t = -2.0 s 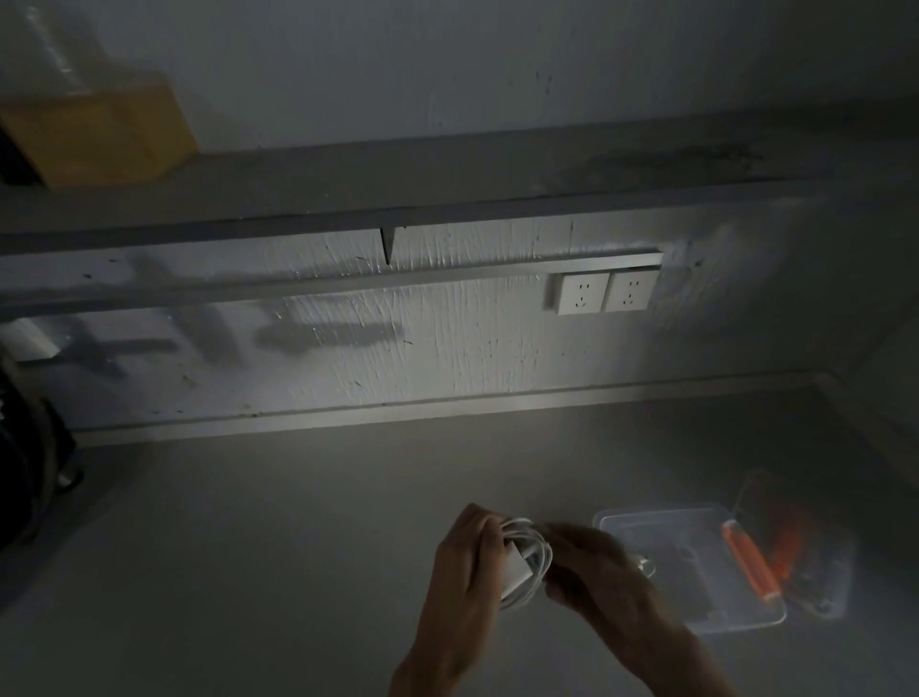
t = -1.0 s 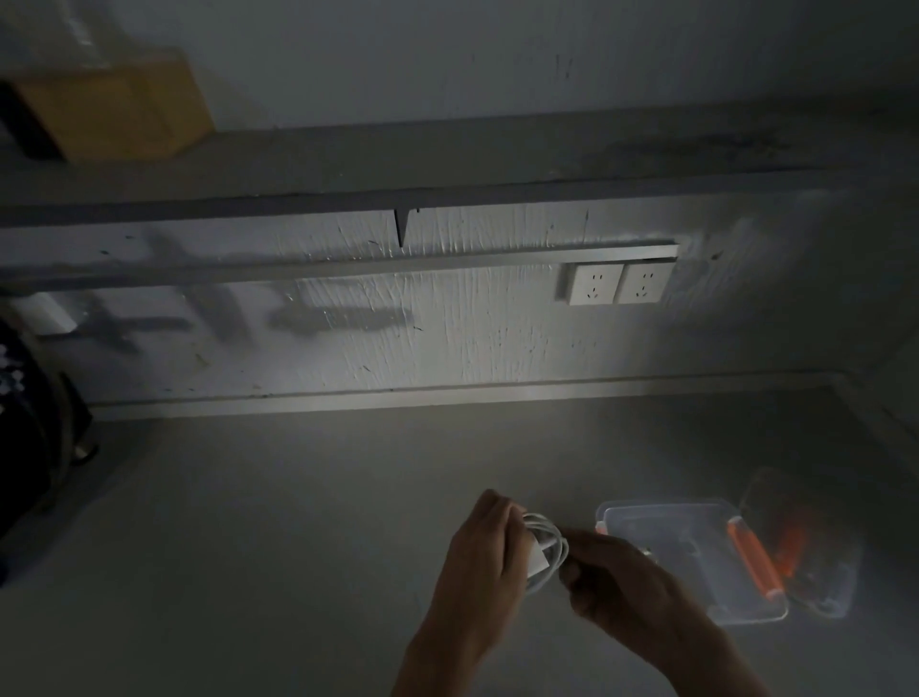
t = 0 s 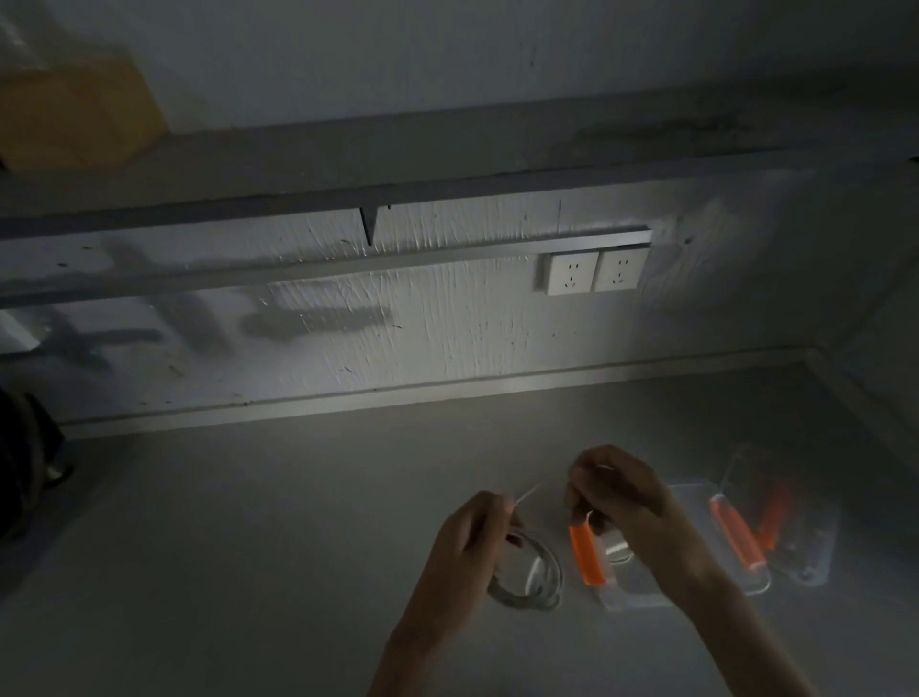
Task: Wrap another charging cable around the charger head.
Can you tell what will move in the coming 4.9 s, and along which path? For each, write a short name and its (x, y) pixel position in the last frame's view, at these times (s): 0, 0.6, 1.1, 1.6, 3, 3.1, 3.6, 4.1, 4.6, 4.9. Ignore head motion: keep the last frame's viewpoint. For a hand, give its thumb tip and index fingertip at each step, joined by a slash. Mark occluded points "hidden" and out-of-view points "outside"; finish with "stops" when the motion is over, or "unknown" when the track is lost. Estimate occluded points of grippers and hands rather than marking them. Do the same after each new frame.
white charger with coiled cable: (527, 571) (472, 527) (435, 515) (443, 508) (447, 538) (439, 532) (467, 546) (485, 565) (496, 553) (501, 570)
left hand: (507, 495)/(511, 534) (439, 515)/(465, 529) (435, 493)/(433, 497) (427, 465)/(449, 478) unknown
right hand: (578, 478)/(576, 487) (494, 522)/(493, 523) (454, 489)/(442, 479) (460, 473)/(435, 461) (475, 496)/(469, 486) (470, 512)/(464, 498) (491, 510)/(467, 513) (490, 534)/(474, 521) (513, 542)/(492, 517) (513, 557)/(487, 537)

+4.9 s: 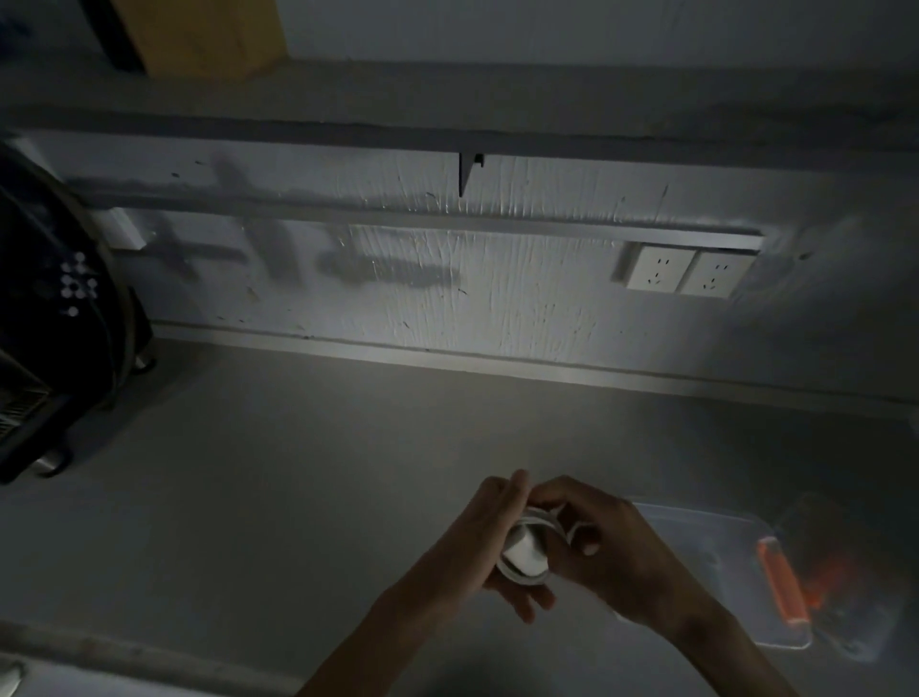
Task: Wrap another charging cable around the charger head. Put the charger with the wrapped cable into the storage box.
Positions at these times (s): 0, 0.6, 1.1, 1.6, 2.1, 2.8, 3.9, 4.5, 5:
white charger with coiled cable: (528, 548) (511, 504) (512, 476) (542, 473) (731, 579) (730, 566) (699, 543) (722, 543) (744, 544)
left hand: (537, 478)/(538, 509) (509, 479)/(515, 502) (501, 453)/(523, 465) (543, 465)/(544, 457) (738, 617)/(746, 550) (677, 569)/(685, 551) (698, 529)/(707, 526) (693, 558)/(704, 561) (720, 575)/(723, 579)
right hand: (543, 538)/(521, 512) (542, 509)/(542, 509) (598, 500)/(596, 506) (618, 498)/(611, 477) (775, 566)/(727, 551) (731, 576)/(732, 554) (725, 542)/(705, 533) (740, 533)/(721, 527) (780, 526)/(739, 532)

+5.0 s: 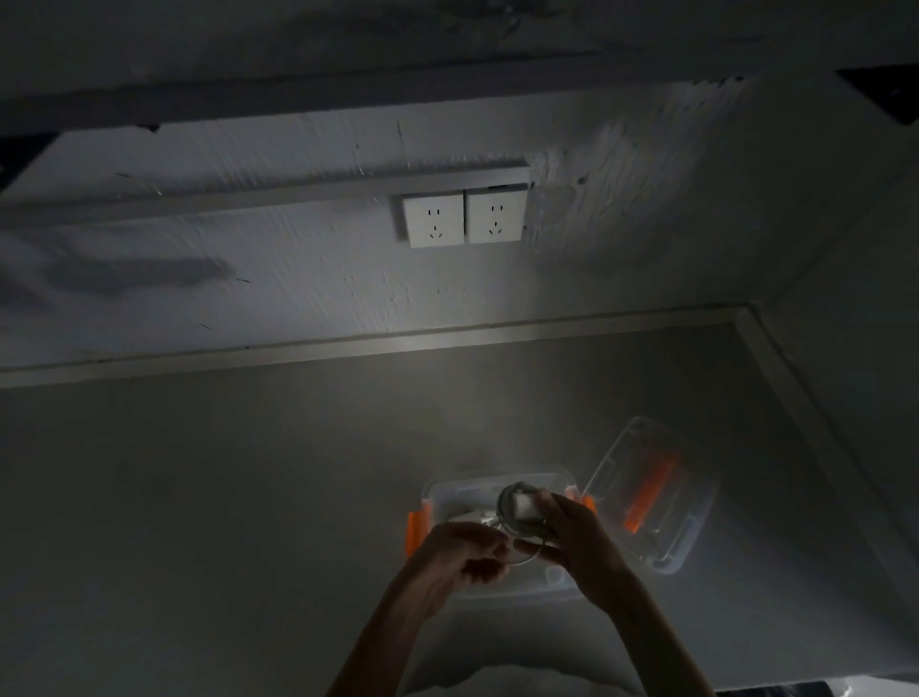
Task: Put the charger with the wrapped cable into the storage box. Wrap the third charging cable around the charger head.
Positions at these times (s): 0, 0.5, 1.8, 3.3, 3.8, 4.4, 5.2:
white charger with coiled cable: (523, 510) (529, 505) (531, 462) (386, 402) (515, 486) (530, 450) (521, 424)
left hand: (502, 546)/(507, 548) (480, 523)/(488, 524) (535, 460)/(542, 444) (376, 379)/(378, 356) (507, 461)/(513, 402) (564, 471)/(532, 413) (533, 470)/(519, 416)
right hand: (543, 490)/(521, 498) (544, 494)/(533, 496) (551, 468)/(530, 459) (494, 510)/(464, 505) (536, 405)/(514, 399) (556, 409)/(538, 411) (551, 368)/(523, 377)

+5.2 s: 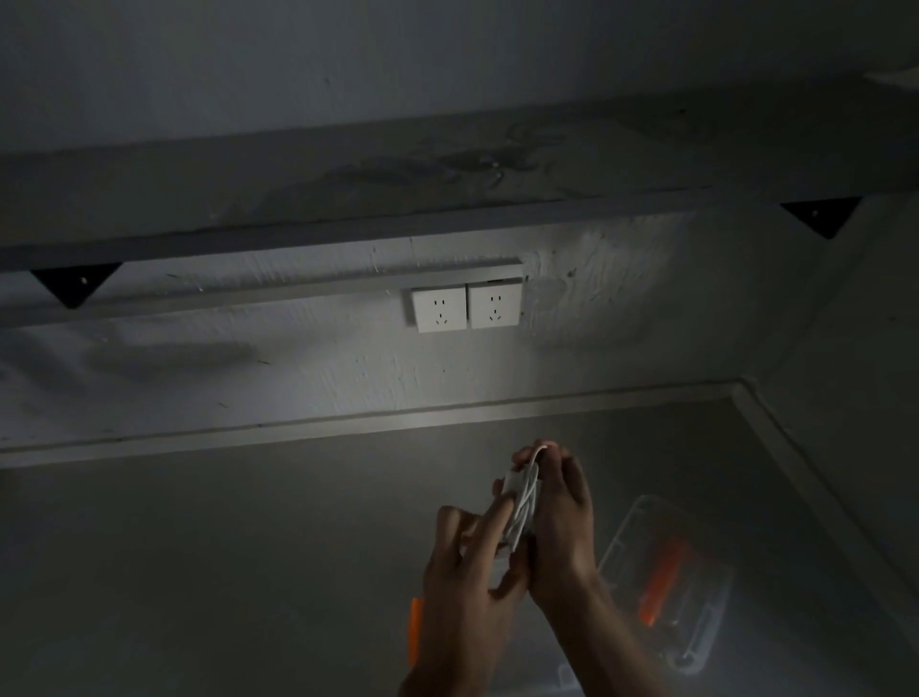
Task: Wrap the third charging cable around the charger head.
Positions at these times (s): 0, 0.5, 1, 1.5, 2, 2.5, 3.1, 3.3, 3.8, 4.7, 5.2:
white charger with coiled cable: (520, 503) (494, 503) (493, 507) (470, 491) (505, 532) (459, 513) (471, 542) (466, 557) (465, 557) (481, 559) (480, 568)
left hand: (531, 549)/(517, 494) (514, 514)/(505, 493) (483, 492)/(498, 478) (474, 471)/(467, 462) (498, 516)/(515, 509) (452, 503)/(449, 491) (430, 490)/(455, 512) (440, 498)/(455, 530) (440, 493)/(446, 532) (451, 498)/(457, 535) (450, 512)/(464, 546)
right hand: (546, 448)/(521, 456) (513, 453)/(490, 453) (522, 448)/(497, 446) (494, 468)/(472, 451) (518, 425)/(504, 440) (491, 510)/(476, 484) (498, 535)/(472, 510) (530, 574)/(518, 564) (531, 548)/(518, 558) (482, 557)/(471, 563) (482, 565)/(459, 559)

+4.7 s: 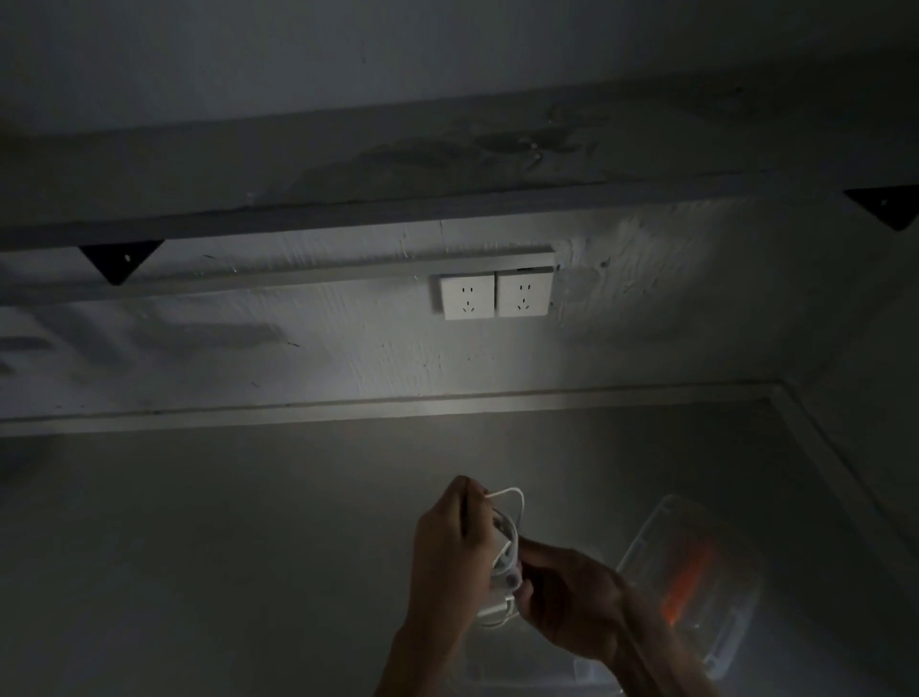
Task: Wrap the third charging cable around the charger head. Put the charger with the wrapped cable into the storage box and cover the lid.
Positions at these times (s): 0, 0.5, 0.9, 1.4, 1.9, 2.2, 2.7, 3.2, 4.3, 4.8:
white charger with coiled cable: (503, 549) (499, 558) (483, 547) (482, 539) (459, 505) (500, 509) (516, 526) (531, 543) hidden hidden
left hand: (474, 486)/(479, 524) (473, 501)/(486, 536) (455, 494)/(463, 520) (461, 496)/(464, 514) (431, 469)/(469, 485) (480, 489)/(502, 492) (505, 507)/(514, 508) (544, 532)/(530, 533) (505, 612)/(515, 618) (503, 602)/(507, 600)
right hand: (504, 547)/(493, 552) (503, 555)/(480, 547) (507, 525)/(498, 486) (485, 530)/(469, 510) (515, 571)/(508, 541) (525, 534)/(534, 535) (596, 519)/(585, 521) (541, 545)/(535, 540) unknown

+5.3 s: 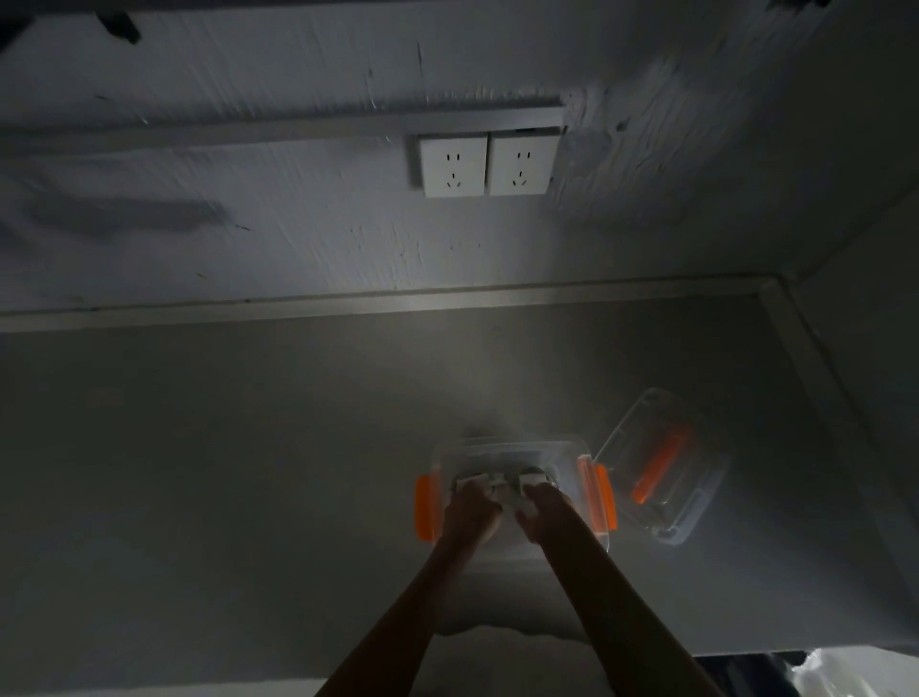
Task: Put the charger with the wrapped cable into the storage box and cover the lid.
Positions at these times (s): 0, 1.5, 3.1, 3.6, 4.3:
clear lid with orange handle: (663, 464) (663, 464) (659, 369) (497, 469) (496, 497)
left hand: (489, 495)/(496, 478) (423, 509)/(385, 470) (571, 332)/(576, 346) (422, 492)/(426, 426) (417, 502)/(407, 456)
right hand: (519, 500)/(516, 483) (567, 516)/(577, 499) (720, 395)/(718, 385) (575, 452)/(580, 425) (566, 487)/(577, 451)

